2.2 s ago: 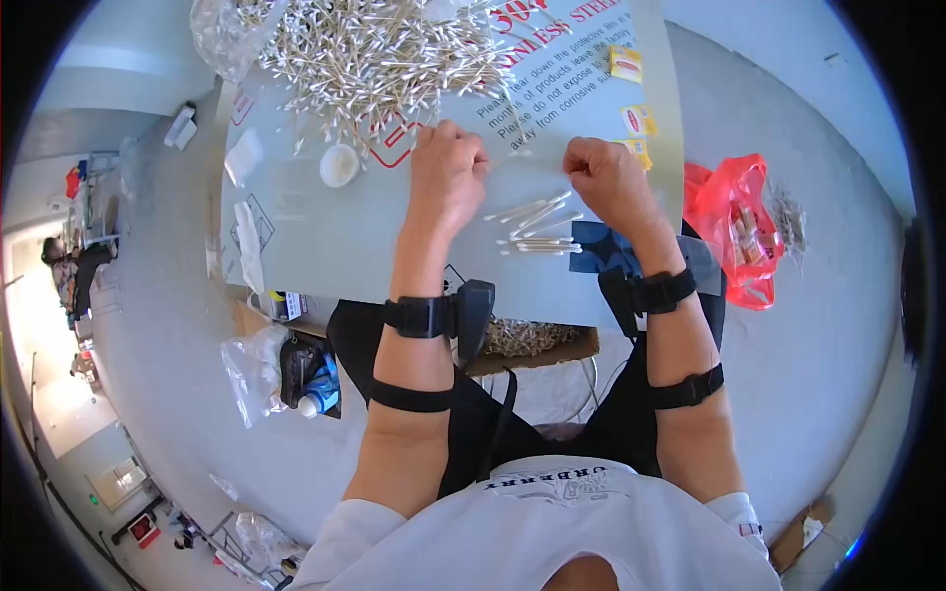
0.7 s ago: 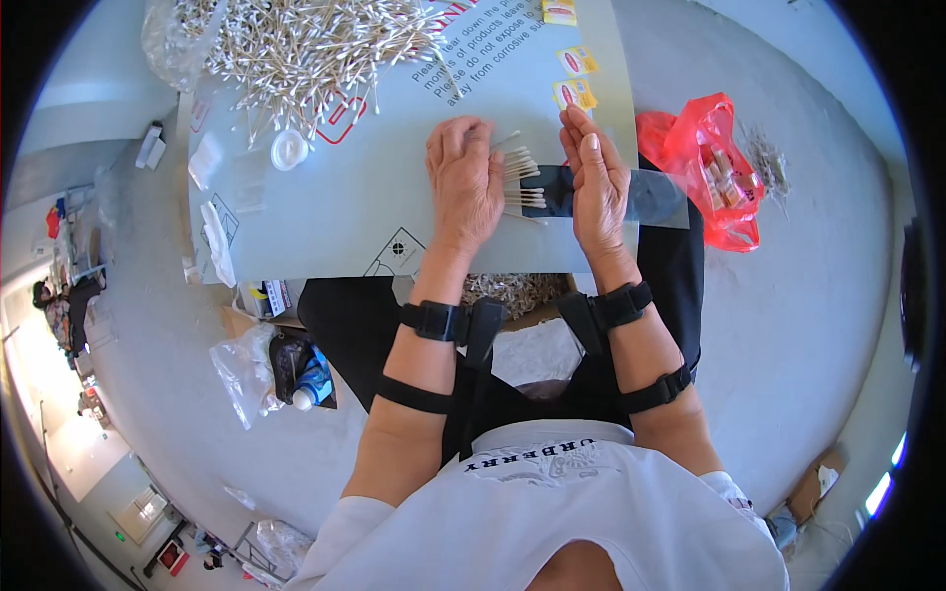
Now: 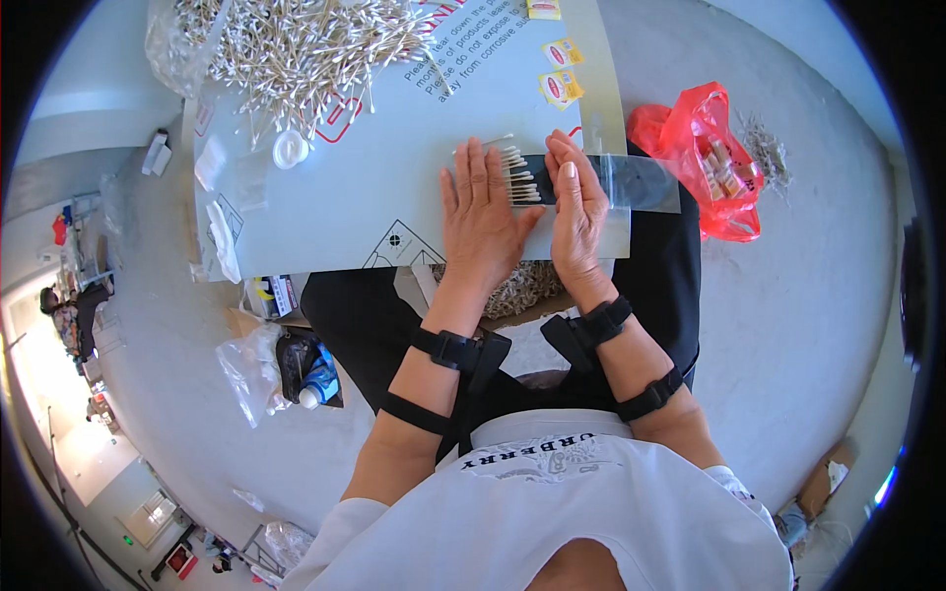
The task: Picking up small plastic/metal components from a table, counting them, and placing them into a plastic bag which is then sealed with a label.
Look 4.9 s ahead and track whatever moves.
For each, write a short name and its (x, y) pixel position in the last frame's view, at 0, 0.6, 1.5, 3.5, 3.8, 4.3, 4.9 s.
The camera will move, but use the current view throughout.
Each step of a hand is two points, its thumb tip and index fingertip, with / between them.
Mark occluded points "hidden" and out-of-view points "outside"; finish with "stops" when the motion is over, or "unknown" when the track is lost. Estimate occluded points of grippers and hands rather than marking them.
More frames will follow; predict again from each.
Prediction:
bunch of cotton swabs: (516, 174) (495, 175) (558, 175) (567, 171) (568, 180) (564, 169) (581, 174)
small clear plastic bag: (640, 183) (640, 183) (659, 185) (660, 184) (660, 182) (652, 177) (656, 175)
left hand: (534, 203)/(490, 150) (445, 157)/(436, 126) (564, 209)/(549, 144) (586, 203)/(594, 170) (573, 206)/(570, 144) (576, 185)/(558, 128) (607, 201)/(584, 139)
right hand: (571, 162)/(554, 139) (556, 134)/(539, 111) (578, 199)/(568, 157) (598, 178)/(609, 175) (603, 175)/(607, 181) stops

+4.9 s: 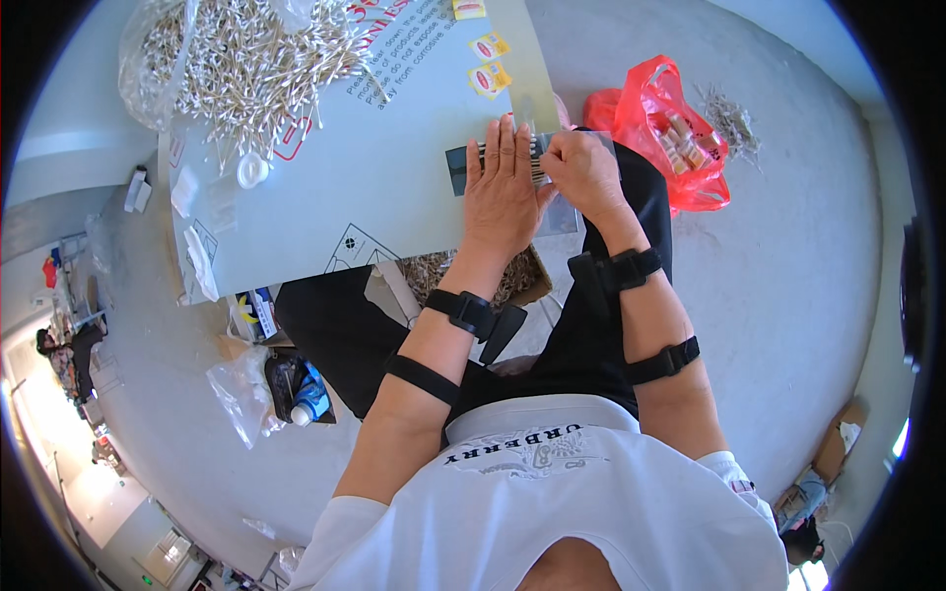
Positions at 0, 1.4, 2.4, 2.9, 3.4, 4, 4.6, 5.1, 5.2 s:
bunch of cotton swabs: (525, 160) (554, 157) (549, 158) (534, 157) (535, 159) (534, 159) (532, 159) (540, 155) (540, 154)
small clear plastic bag: (597, 148) (588, 148) (579, 151) stops
dark flat guide card: (534, 160) (524, 161) stops
left hand: (553, 182)/(521, 125) (538, 137)/(510, 96) (556, 191)/(540, 129) (511, 186)/(509, 156) (508, 163)/(510, 154) (507, 156)/(502, 150) (503, 167)/(497, 164) (556, 190)/(520, 129) (552, 184)/(521, 123)
right hand: (549, 156)/(557, 161) (571, 143)/(569, 151) (566, 135)/(560, 145) stops

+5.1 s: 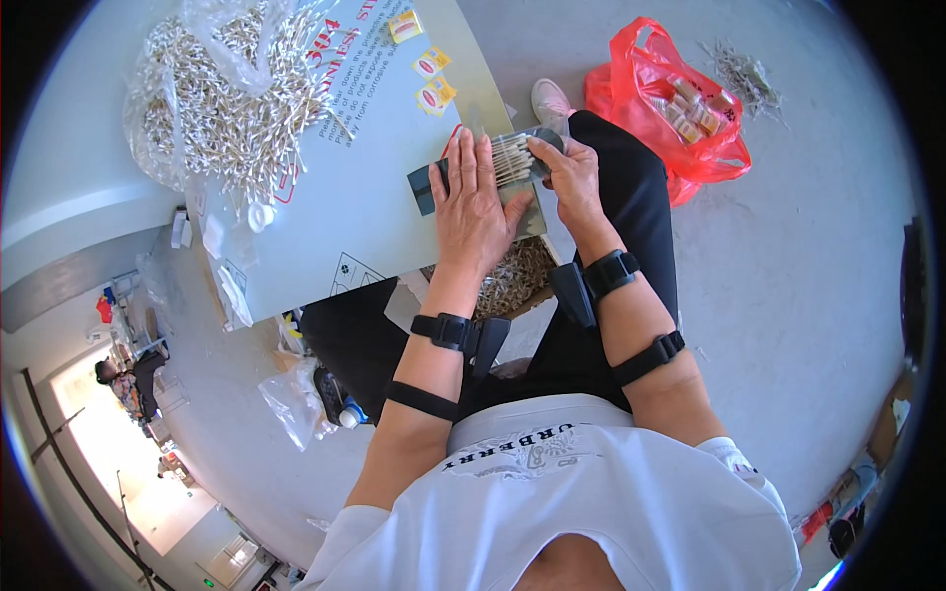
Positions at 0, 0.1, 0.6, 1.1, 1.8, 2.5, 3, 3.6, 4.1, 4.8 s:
left hand: (530, 190)/(480, 137) (526, 185)/(482, 129) (481, 150)/(448, 118) (553, 191)/(511, 134) (531, 217)/(492, 163) (534, 191)/(506, 135) unknown

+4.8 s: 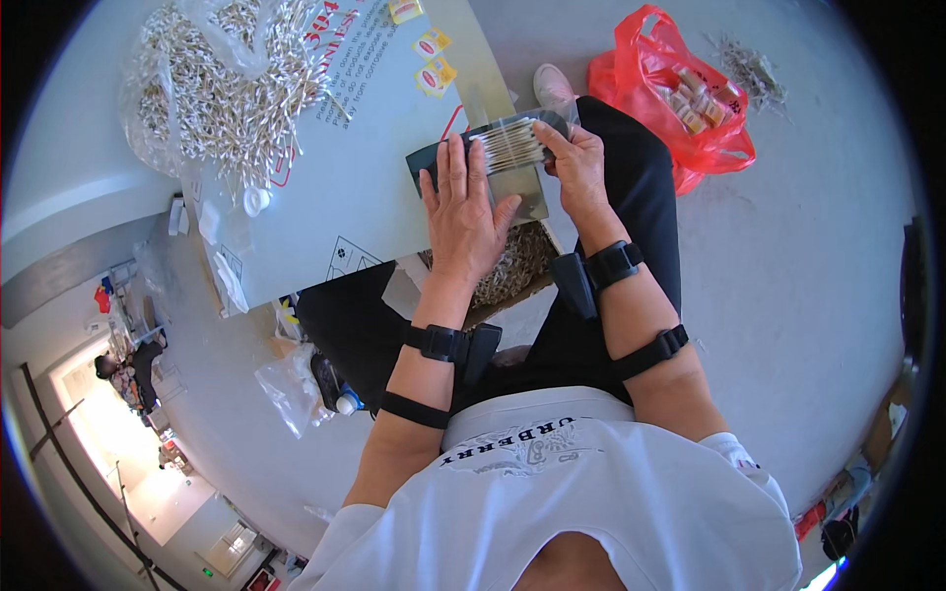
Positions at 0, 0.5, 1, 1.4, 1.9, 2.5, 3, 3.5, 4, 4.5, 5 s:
left hand: (513, 195)/(469, 140) (518, 207)/(471, 156) (512, 198)/(456, 151) (512, 184)/(458, 137) (516, 194)/(475, 140) (505, 201)/(487, 165) stops

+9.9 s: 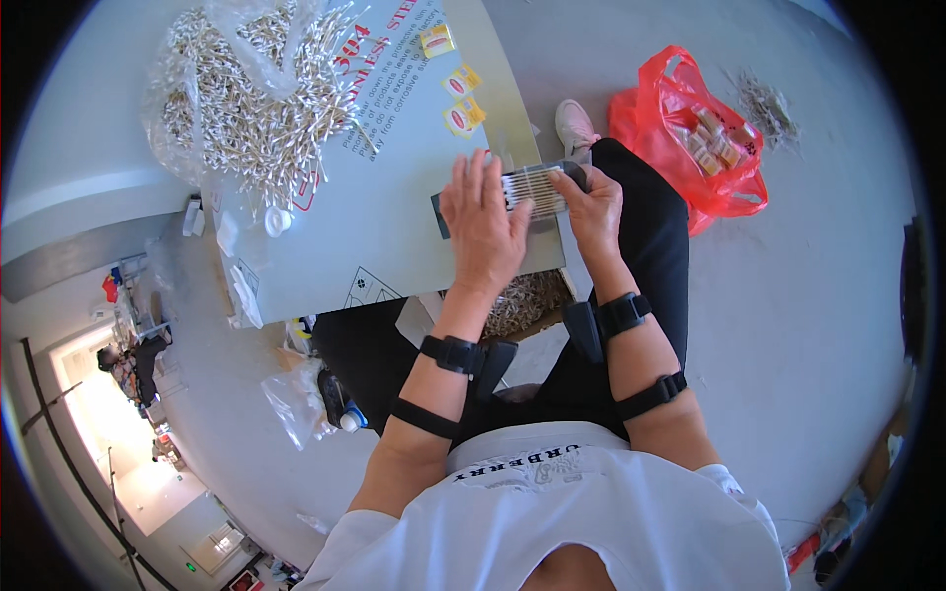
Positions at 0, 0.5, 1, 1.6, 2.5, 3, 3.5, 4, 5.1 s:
bunch of cotton swabs: (534, 192) (534, 191) (534, 193) (535, 192) (522, 207) (522, 207) (522, 207) (522, 207) (548, 192)
small clear plastic bag: (569, 179) (572, 177) (569, 178) (569, 178) (598, 178) (598, 178) (598, 178) (598, 178) (570, 174)
yellow paper label: (463, 118) (467, 117) (467, 116) (463, 120) (476, 160) (477, 160) (482, 163) (533, 132) (520, 191)
yellow paper label: hidden hidden hidden (463, 120) (473, 160) (474, 162) (475, 167) (459, 120) (455, 124)
left hand: (530, 204)/(498, 157) (464, 132)/(444, 111) (459, 126)/(450, 108) (460, 126)/(445, 122) (477, 162)/(475, 160) (471, 162)/(472, 165) (474, 168)/(474, 168) (458, 115)/(451, 122) (510, 193)/(500, 201)
right hand: (552, 175)/(554, 182) (553, 173)/(554, 179) (549, 174)/(550, 180) (551, 174)/(551, 181) (506, 165)/(511, 148) (499, 154)/(498, 164) (503, 147)/(501, 164) (554, 123)/(545, 139) (552, 171)/(558, 176)

